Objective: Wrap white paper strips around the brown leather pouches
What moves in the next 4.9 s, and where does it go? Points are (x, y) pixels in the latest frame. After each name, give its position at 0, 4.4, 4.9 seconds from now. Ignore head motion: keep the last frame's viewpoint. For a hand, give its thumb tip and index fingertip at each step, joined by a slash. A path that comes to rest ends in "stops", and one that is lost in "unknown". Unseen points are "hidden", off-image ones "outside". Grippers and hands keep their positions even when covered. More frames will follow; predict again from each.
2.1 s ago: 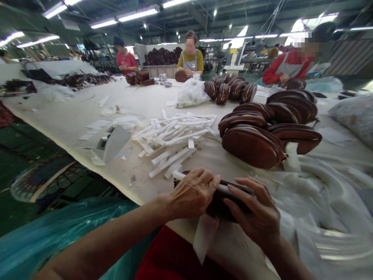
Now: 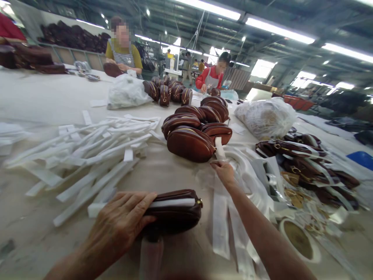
white paper wrapping strip: (152, 257) (160, 210) (159, 212)
left hand: (152, 212)/(156, 195) (166, 192)/(170, 185) (166, 192)/(170, 185)

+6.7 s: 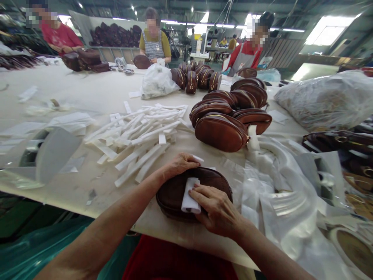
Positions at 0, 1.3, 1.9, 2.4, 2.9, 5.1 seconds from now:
brown leather pouch: (194, 193) (194, 191) (194, 192) (193, 190) (194, 191) (202, 196)
white paper wrapping strip: (191, 195) (193, 194) (192, 198) (193, 192) (192, 191) (202, 195)
left hand: (200, 165)/(200, 168) (187, 217)/(194, 210) (184, 219)/(194, 211) (185, 222)/(191, 216) (185, 222)/(192, 217) (187, 221)/(207, 224)
right hand: (194, 208)/(190, 199) (197, 213)/(190, 194) (204, 227)/(191, 202) (201, 219)/(192, 211) (200, 222)/(192, 210) outside

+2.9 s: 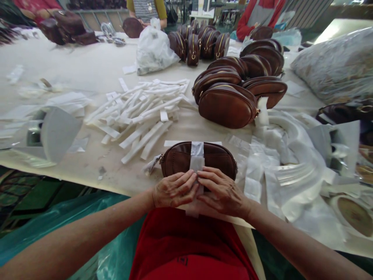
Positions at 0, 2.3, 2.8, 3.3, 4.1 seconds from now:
brown leather pouch: (199, 165) (207, 169) (202, 167) (201, 164) (199, 161)
white paper wrapping strip: (197, 165) (208, 168) (202, 166) (200, 165) (197, 157)
translucent white foam sheet: hidden outside (214, 208) (208, 200) (196, 196)
left hand: (191, 192)/(197, 188) (193, 191)/(213, 192) (187, 183)/(201, 184) (189, 188)/(202, 184) (189, 188)/(196, 182)
right hand: (205, 192)/(197, 181) outside (238, 201)/(231, 200) (220, 187)/(217, 188) (201, 191)/(195, 180)

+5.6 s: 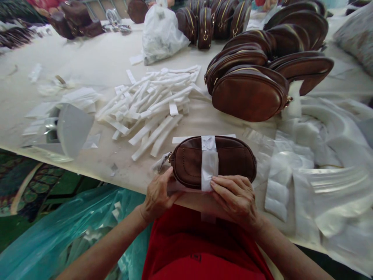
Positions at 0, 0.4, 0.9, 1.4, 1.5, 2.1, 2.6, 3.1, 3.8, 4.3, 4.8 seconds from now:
brown leather pouch: (214, 163) (213, 163) (212, 162) (213, 163) (213, 163) (213, 165) (212, 164) (211, 162) (213, 163) (203, 164) (204, 162)
white paper wrapping strip: (209, 163) (210, 163) (209, 159) (210, 164) (210, 166) (211, 199) (208, 170) (207, 160) (209, 154) (209, 158) (211, 159)
translucent white foam sheet: (201, 198) (203, 200) (209, 201) (211, 195) (211, 195) (211, 195) (212, 191) stops
left hand: (182, 189)/(172, 168) (183, 191)/(175, 172) (206, 195)/(213, 190) (208, 194)/(212, 193) (208, 194)/(213, 193) (208, 192)/(212, 192) (203, 203)/(213, 191) (204, 197)/(207, 178) (209, 188)/(216, 176) (212, 186)/(219, 177) (213, 189)/(221, 178)
right hand: (214, 189)/(211, 186) (215, 190)/(210, 187) (217, 191)/(211, 187) (224, 224)/(210, 214) (223, 225)/(210, 217) (228, 266)/(212, 255) (224, 197)/(213, 198) (207, 155)/(209, 162) (210, 154)/(212, 162) outside outside

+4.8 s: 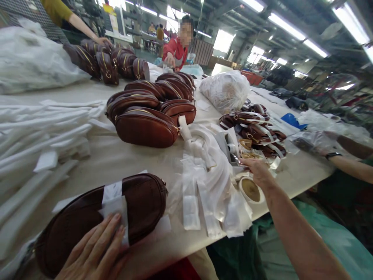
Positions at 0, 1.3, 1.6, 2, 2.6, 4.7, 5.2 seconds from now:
brown leather pouch: (102, 222) (119, 216) (117, 217) (117, 216) (110, 221) hidden hidden
white paper wrapping strip: (115, 210) (115, 210) (109, 214) (112, 212) (106, 216) hidden hidden
small tag with string: hidden hidden hidden hidden hidden (253, 159) (278, 149)
left hand: (122, 250)/(127, 230) (124, 250)/(123, 230) (119, 250)/(122, 229) (120, 252)/(122, 229) (118, 249)/(121, 236) unknown

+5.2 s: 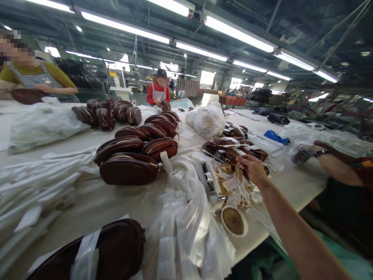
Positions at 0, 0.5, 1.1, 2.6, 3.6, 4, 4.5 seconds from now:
small tag with string: (240, 177) (205, 189) outside outside outside outside outside
right hand: (239, 158)/(241, 159) (200, 172)/(201, 170) outside outside outside outside outside

